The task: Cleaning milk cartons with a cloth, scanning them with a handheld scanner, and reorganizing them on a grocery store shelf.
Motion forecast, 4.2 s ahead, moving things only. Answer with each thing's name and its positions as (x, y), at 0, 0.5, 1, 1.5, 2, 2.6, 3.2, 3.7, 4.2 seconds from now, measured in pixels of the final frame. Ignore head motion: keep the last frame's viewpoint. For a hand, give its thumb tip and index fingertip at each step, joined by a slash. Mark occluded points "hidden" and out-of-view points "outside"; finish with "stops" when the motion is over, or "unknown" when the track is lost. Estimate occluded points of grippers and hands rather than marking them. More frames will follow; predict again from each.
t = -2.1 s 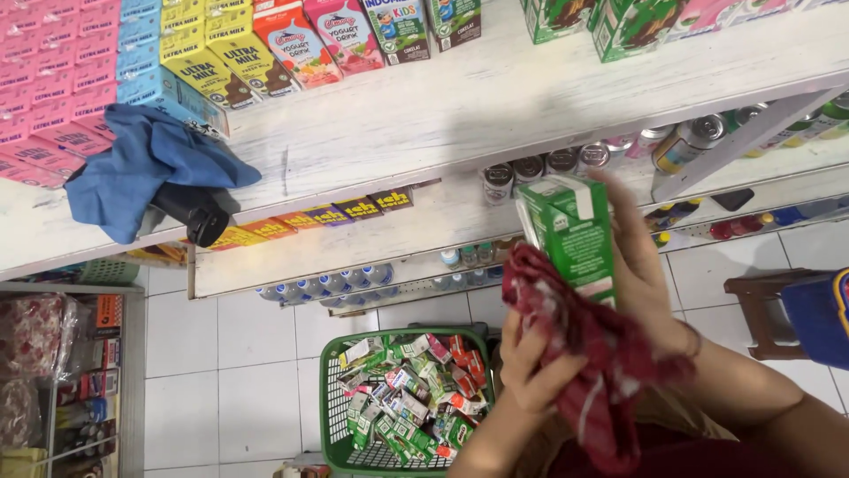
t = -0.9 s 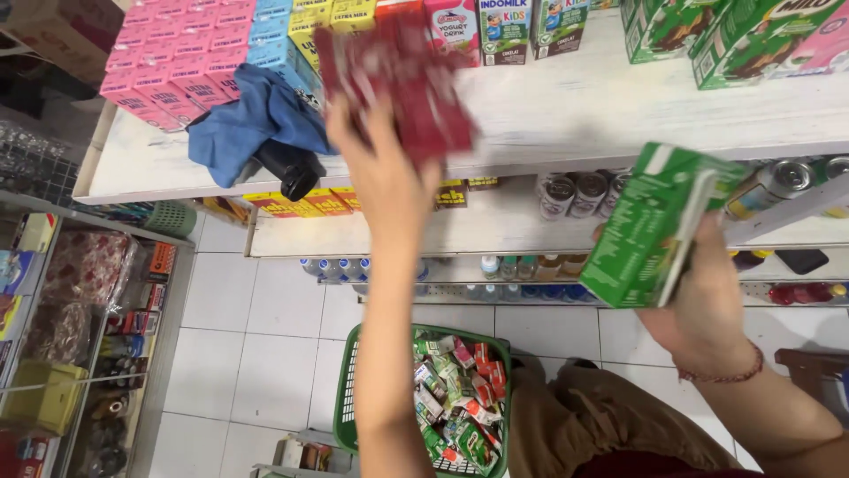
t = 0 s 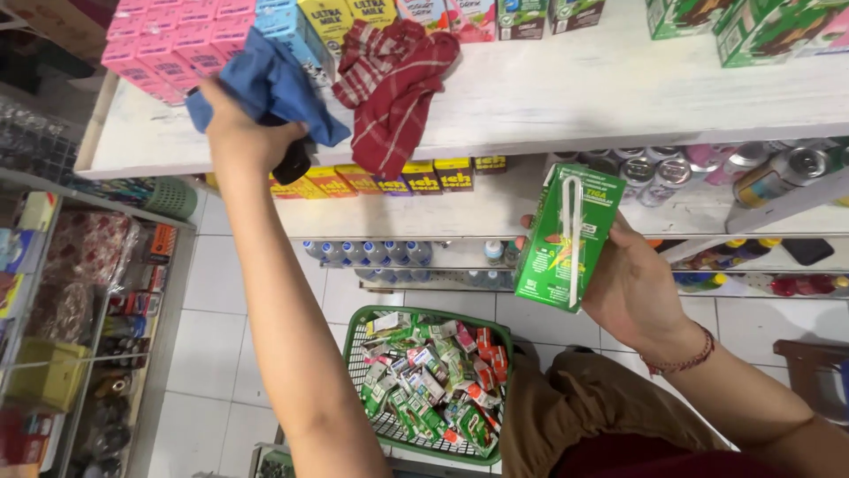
blue cloth: (269, 88) (262, 91) (271, 120) stops
black handheld barcode scanner: (285, 153) (181, 167) (98, 104) (488, 427) (365, 214) (346, 93) (331, 100) stops
green Milo carton: (570, 236) (550, 260) (550, 242) (545, 253) (572, 264) (627, 264) (742, 42) outside outside
left hand: (301, 130)/(217, 78) (197, 109)/(180, 22) (146, 105)/(131, 118) outside/(468, 402) (383, 270)/(339, 207) (351, 144)/(322, 73) (670, 123)/(670, 59) (656, 66)/(663, 9) (682, 61)/(669, 39)
right hand: (604, 222)/(557, 190) (586, 237)/(541, 212) (556, 225)/(533, 215) (538, 241)/(533, 194) (572, 241)/(540, 229) (660, 246)/(628, 206) (740, 101)/outside (808, 11)/outside (782, 10)/outside

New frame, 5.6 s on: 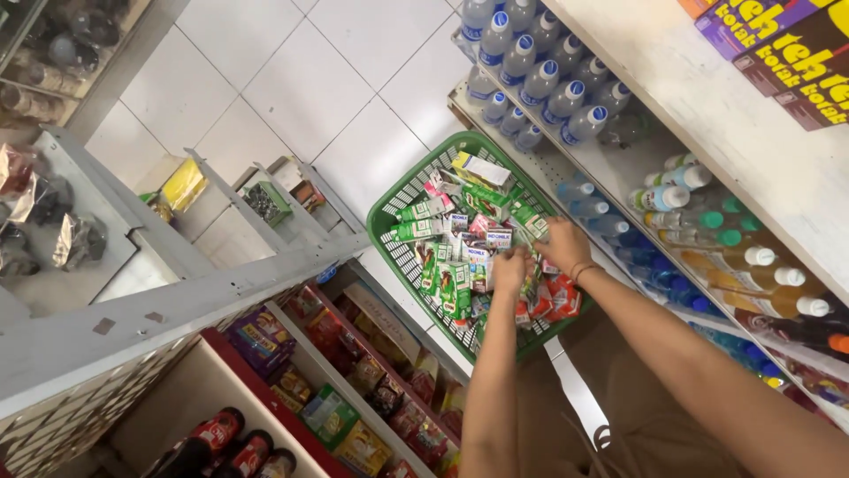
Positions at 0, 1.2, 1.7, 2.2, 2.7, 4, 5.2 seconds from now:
green Milo carton: (531, 222) outside outside outside outside hidden hidden
green Milo carton: hidden hidden hidden hidden hidden (483, 185) (466, 189)
left hand: (522, 243)/(529, 245) outside outside outside outside (493, 263)/(470, 228) (455, 196)/(443, 186)
right hand: (534, 242)/(547, 221) outside outside outside outside (500, 211)/(502, 189) (479, 208)/(494, 198)

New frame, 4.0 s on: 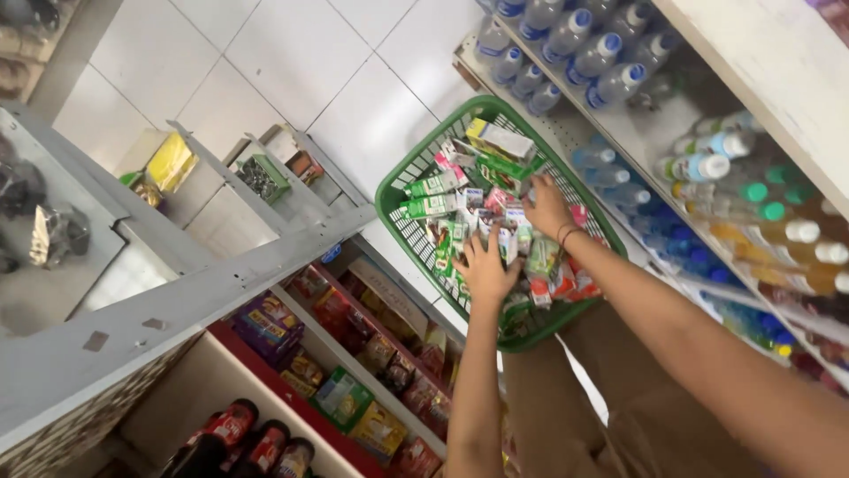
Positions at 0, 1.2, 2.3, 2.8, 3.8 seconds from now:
green Milo carton: (507, 173) (486, 177) hidden hidden hidden
left hand: (521, 263)/(495, 225) (480, 191)/(466, 179) unknown
right hand: (525, 202)/(528, 177) (502, 199)/(517, 186) outside unknown

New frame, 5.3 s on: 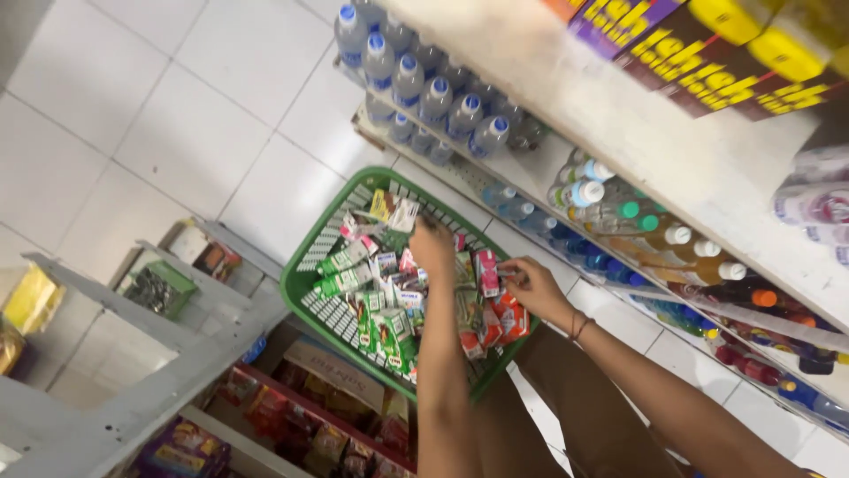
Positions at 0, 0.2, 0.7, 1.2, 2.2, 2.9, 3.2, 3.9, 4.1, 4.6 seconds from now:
green Milo carton: hidden (438, 241) (631, 325) (686, 357) (795, 325) outside outside outside outside hidden
left hand: (436, 225)/(427, 222) (442, 244)/(425, 241) (656, 402)/(660, 366) outside outside outside outside outside outside outside
right hand: (508, 281)/(500, 265) (504, 276)/(500, 262) (621, 294)/(582, 288) (733, 363)/(673, 299) (783, 382)/(728, 335) outside outside outside outside outside

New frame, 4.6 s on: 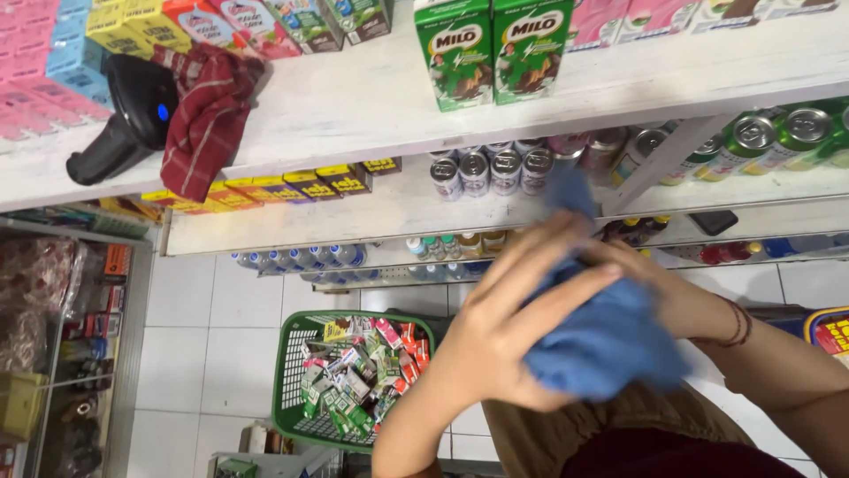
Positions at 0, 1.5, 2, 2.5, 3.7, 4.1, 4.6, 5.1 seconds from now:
red plaid cloth: (210, 117) (210, 117) (210, 117) (210, 117) (210, 117) (210, 117) (248, 60) (281, 88)
blue cloth: (600, 319) (570, 310) (424, 297) (472, 295) (382, 361) (379, 358) (326, 368) (326, 368)
green Milo carton: hidden (520, 244) (512, 274) (475, 257) (372, 321) (415, 252) (453, 270) (454, 255)
left hand: (587, 381)/(582, 277) (560, 326)/(560, 288) (481, 306)/(412, 278) (489, 330)/(488, 294) (366, 340)/(379, 333) (392, 355)/(371, 342) (263, 95)/(203, 6) (280, 136)/(255, 58)
right hand: (586, 316)/(560, 239) (552, 221)/(507, 232) (517, 228)/(493, 246) (489, 248)/(466, 204) (357, 349)/(353, 300) (397, 276)/(409, 227) (466, 255)/(430, 240) (479, 215)/(439, 227)

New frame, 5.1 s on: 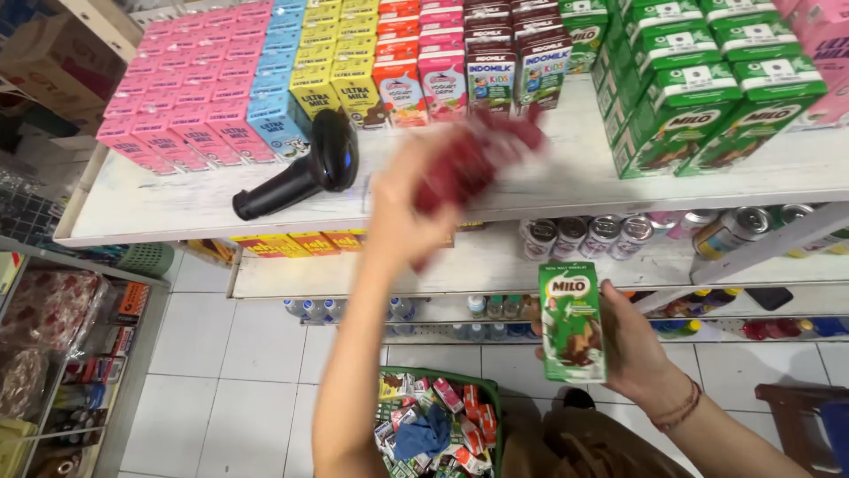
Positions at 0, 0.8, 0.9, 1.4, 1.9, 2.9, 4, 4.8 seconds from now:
red plaid cloth: (475, 162) (620, 346) (613, 363) (553, 339) (538, 360) (509, 347) (438, 165) (438, 165)
black handheld barcode scanner: (308, 167) (308, 167) (308, 167) (308, 167) (308, 167) (308, 167) (333, 157) (435, 381)
green Milo carton: (572, 323) (576, 268) (597, 285) (575, 291) (560, 295) (561, 306) (577, 283) (553, 299)
left hand: (457, 202)/(460, 136) (603, 414)/(606, 350) (612, 435)/(600, 372) (576, 377)/(538, 301) (567, 381)/(513, 313) (540, 388)/(482, 327) (321, 185)/(297, 134) (408, 432)/(416, 367)
right hand: (602, 285)/(551, 294) (606, 302)/(563, 266) (639, 304)/(571, 256) (569, 351)/(564, 275) (583, 288)/(535, 290) (570, 321)/(548, 297) (630, 248)/(556, 241) (557, 287)/(535, 254)

